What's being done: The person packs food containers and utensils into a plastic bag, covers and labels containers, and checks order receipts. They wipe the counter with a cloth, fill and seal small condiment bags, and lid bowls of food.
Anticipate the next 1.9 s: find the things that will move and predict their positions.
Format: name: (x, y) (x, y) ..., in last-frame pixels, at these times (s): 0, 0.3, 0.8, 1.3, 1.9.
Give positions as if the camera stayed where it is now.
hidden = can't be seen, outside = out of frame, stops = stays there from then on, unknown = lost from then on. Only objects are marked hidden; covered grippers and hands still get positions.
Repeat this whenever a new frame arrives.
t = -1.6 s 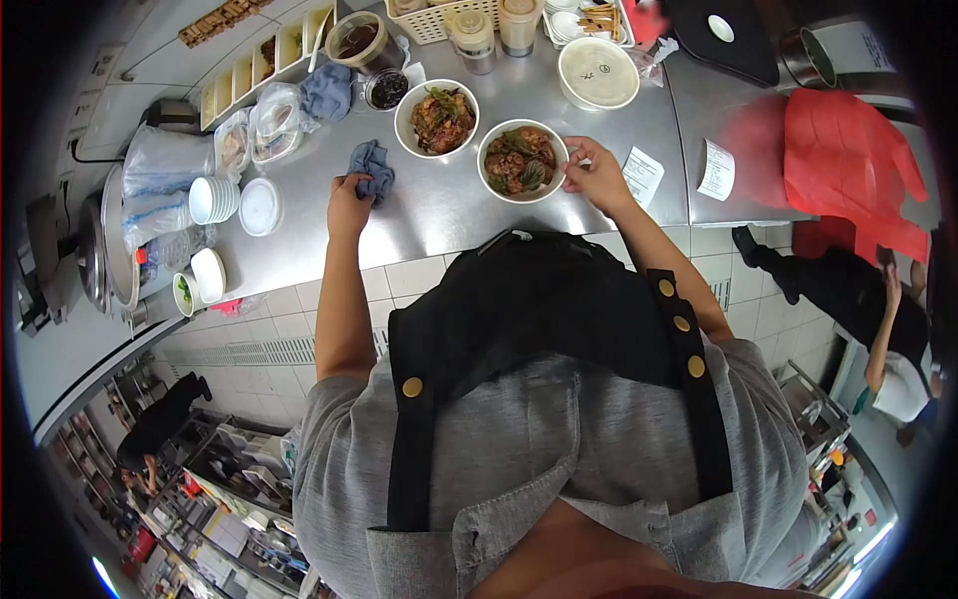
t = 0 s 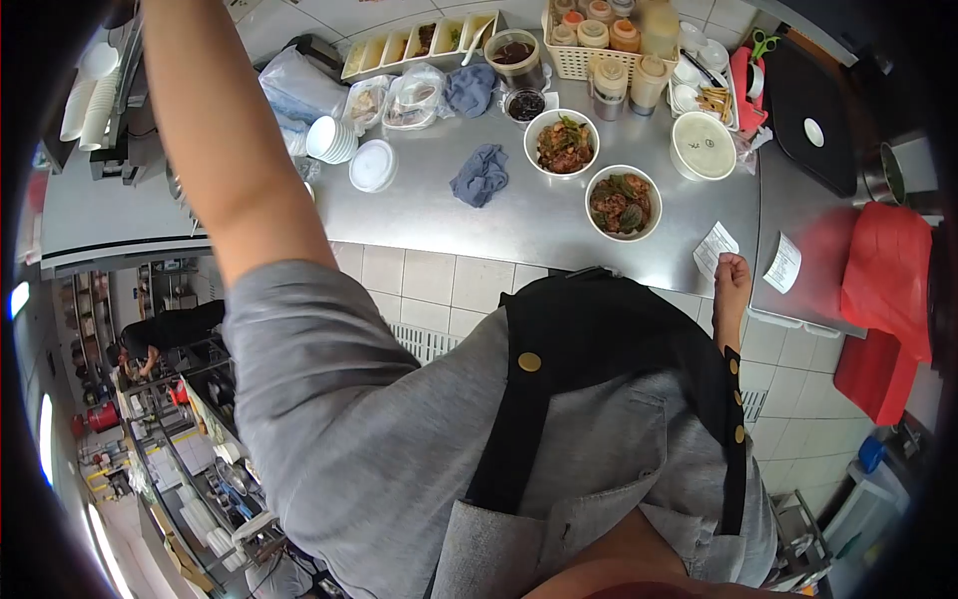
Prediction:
translucent round plastic lid: (373, 165) (372, 160) (438, 146) (517, 176) (546, 163)

